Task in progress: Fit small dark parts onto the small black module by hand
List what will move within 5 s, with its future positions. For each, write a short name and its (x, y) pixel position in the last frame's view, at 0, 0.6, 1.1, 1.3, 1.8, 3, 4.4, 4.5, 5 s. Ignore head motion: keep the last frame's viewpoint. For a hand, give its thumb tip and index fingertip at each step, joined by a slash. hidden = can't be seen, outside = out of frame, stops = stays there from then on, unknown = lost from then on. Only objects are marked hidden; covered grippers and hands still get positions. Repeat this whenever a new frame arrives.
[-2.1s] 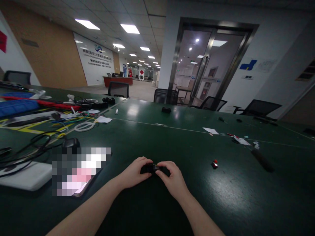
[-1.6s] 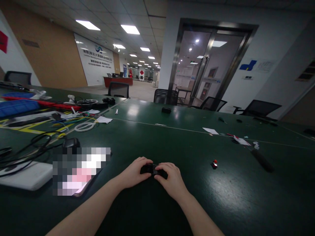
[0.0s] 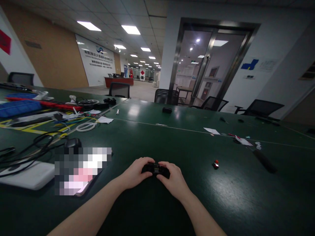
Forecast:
small dark metallic part: (157, 168) (157, 169) (156, 169) (156, 170) (157, 171) (176, 157) (182, 156) (181, 156) (171, 157)
left hand: (150, 174)/(154, 164) (151, 174)/(156, 173) (151, 174)/(152, 167) (150, 175)/(153, 159) (151, 176)/(156, 165) stops
right hand: (159, 176)/(159, 164) (159, 176)/(158, 165) (159, 176)/(158, 166) (159, 177)/(157, 168) (159, 177)/(156, 171) (176, 160)/(177, 153) (181, 158)/(183, 153) (180, 158)/(182, 154) (171, 161)/(172, 155)

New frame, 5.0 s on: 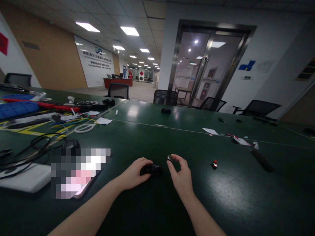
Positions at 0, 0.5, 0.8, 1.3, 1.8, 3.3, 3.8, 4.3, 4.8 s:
small dark metallic part: (169, 158) (156, 170) (155, 171) (155, 172) (156, 172) (155, 170) (155, 168) stops
right hand: (170, 161)/(171, 156) (157, 175)/(155, 169) (156, 178)/(154, 171) (156, 178)/(155, 171) (156, 177)/(153, 171) (160, 177)/(157, 165) (159, 175)/(157, 164) stops

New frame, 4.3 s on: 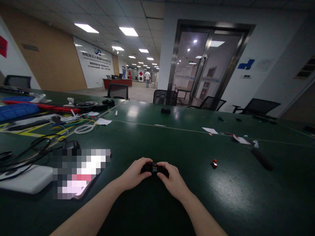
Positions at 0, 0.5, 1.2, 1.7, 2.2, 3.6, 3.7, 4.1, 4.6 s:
small dark metallic part: (155, 168) (155, 168) (156, 170) (157, 169) (160, 165) (174, 159) (175, 159) (179, 158) (184, 158)
right hand: (159, 174)/(156, 165) (159, 174)/(157, 165) (158, 177)/(155, 169) (158, 174)/(155, 168) (161, 170)/(159, 163) (172, 161)/(172, 155) (173, 160)/(173, 155) (178, 159)/(178, 154) (182, 158)/(184, 154)

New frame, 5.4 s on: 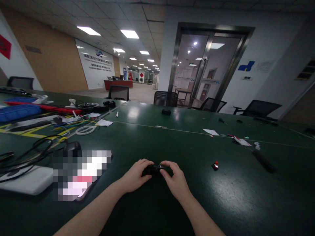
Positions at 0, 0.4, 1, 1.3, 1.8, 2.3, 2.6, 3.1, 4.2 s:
small dark metallic part: (161, 167) (157, 172) stops
right hand: (162, 170)/(161, 163) (158, 177)/(155, 171) (159, 180)/(157, 165) (160, 178)/(158, 166) (160, 178)/(158, 167) (160, 178)/(158, 166) (160, 178)/(159, 166) (160, 179)/(158, 167) (158, 180)/(155, 170)

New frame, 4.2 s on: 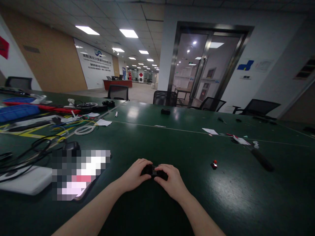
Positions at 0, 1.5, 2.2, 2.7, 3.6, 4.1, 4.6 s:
small dark metallic part: (155, 172) (160, 165) (169, 159) (176, 157) (176, 158) (176, 158) (161, 165)
right hand: (156, 179)/(154, 169) (161, 169)/(159, 164) (169, 163)/(169, 156) (176, 160)/(176, 154) (175, 160)/(176, 155) (175, 160)/(176, 155) (161, 168)/(159, 162)

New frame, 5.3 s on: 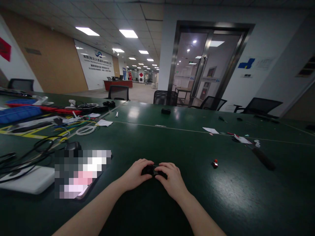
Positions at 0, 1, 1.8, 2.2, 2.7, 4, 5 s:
right hand: (158, 175)/(154, 169) (159, 176)/(157, 164) (160, 175)/(159, 163) (160, 175)/(158, 164) (158, 176)/(155, 168) (157, 177)/(155, 171) (158, 175)/(155, 169)

